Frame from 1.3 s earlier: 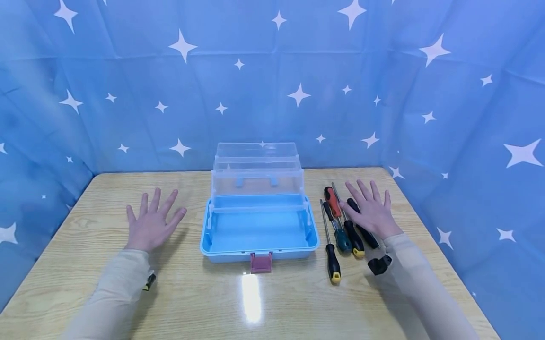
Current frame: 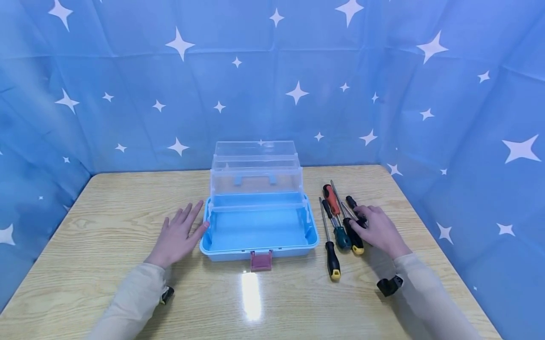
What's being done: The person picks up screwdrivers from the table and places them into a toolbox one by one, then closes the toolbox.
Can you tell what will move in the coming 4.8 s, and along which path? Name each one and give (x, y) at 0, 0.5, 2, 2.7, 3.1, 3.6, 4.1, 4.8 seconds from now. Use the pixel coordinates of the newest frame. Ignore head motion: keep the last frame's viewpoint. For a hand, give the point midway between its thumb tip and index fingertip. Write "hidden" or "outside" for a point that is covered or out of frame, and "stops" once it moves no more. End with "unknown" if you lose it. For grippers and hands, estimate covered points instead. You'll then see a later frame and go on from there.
long screwdriver with black and yellow handle: (347, 221) (347, 221) (354, 218) (359, 212) (359, 210) (358, 204) (356, 197) (348, 192)
right hand: (360, 216) (357, 226) (364, 224) (370, 217) (370, 214) (371, 209) (370, 203) (363, 197)

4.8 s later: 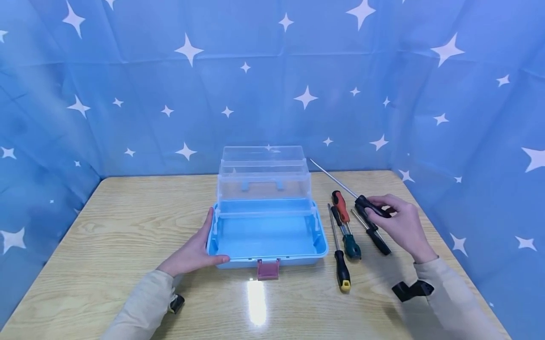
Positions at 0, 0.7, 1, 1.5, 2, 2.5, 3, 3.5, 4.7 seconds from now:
long screwdriver with black and yellow handle: (359, 199) (336, 203) (327, 205) (314, 210) (303, 218) (295, 223) (290, 230) (285, 237) (281, 246)
right hand: (374, 205) (350, 207) (342, 209) (329, 214) (317, 221) (309, 227) (304, 233) (299, 240) (294, 248)

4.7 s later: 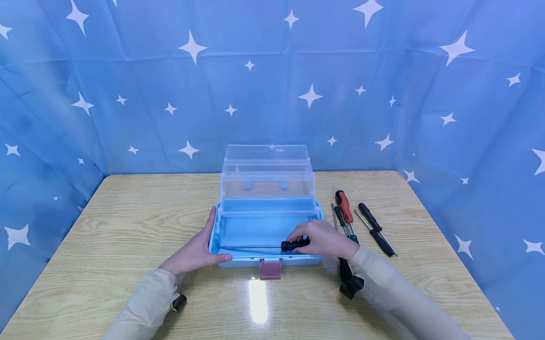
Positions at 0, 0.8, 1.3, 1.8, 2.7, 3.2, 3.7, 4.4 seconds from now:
right hand: (297, 248) (300, 242) (307, 237) (313, 234) (332, 231) (343, 237) (352, 250) (355, 258)

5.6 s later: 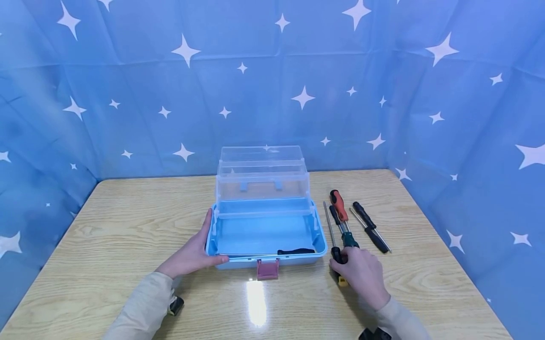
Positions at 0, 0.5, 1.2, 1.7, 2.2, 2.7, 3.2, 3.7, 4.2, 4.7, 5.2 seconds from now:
long screwdriver with black and yellow handle: (335, 249) (338, 243) (344, 227) (347, 219) (352, 211) (357, 204) (353, 200) (344, 200) (327, 206) (319, 207) (312, 210)
right hand: (342, 263) (347, 252) (355, 235) (359, 225) (365, 217) (370, 211) (367, 207) (356, 206) (341, 210) (335, 212) (327, 214)

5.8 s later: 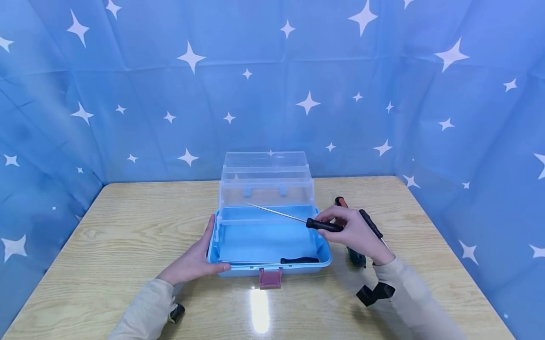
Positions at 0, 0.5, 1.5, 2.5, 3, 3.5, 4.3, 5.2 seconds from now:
long screwdriver with black and yellow handle: (309, 223) (303, 226) (292, 237) (284, 247) (280, 247) (281, 251) stops
right hand: (325, 227) (318, 229) (306, 240) (298, 249) (294, 250) (295, 250) (305, 243) (323, 232)

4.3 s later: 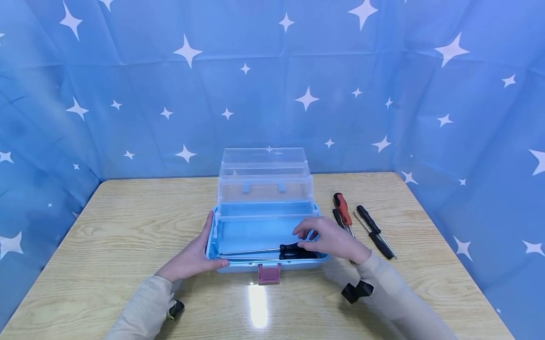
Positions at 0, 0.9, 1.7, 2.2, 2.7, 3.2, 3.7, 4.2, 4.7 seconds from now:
right hand: (304, 240) (322, 229) (334, 220) (340, 213) (347, 212) (351, 211) stops

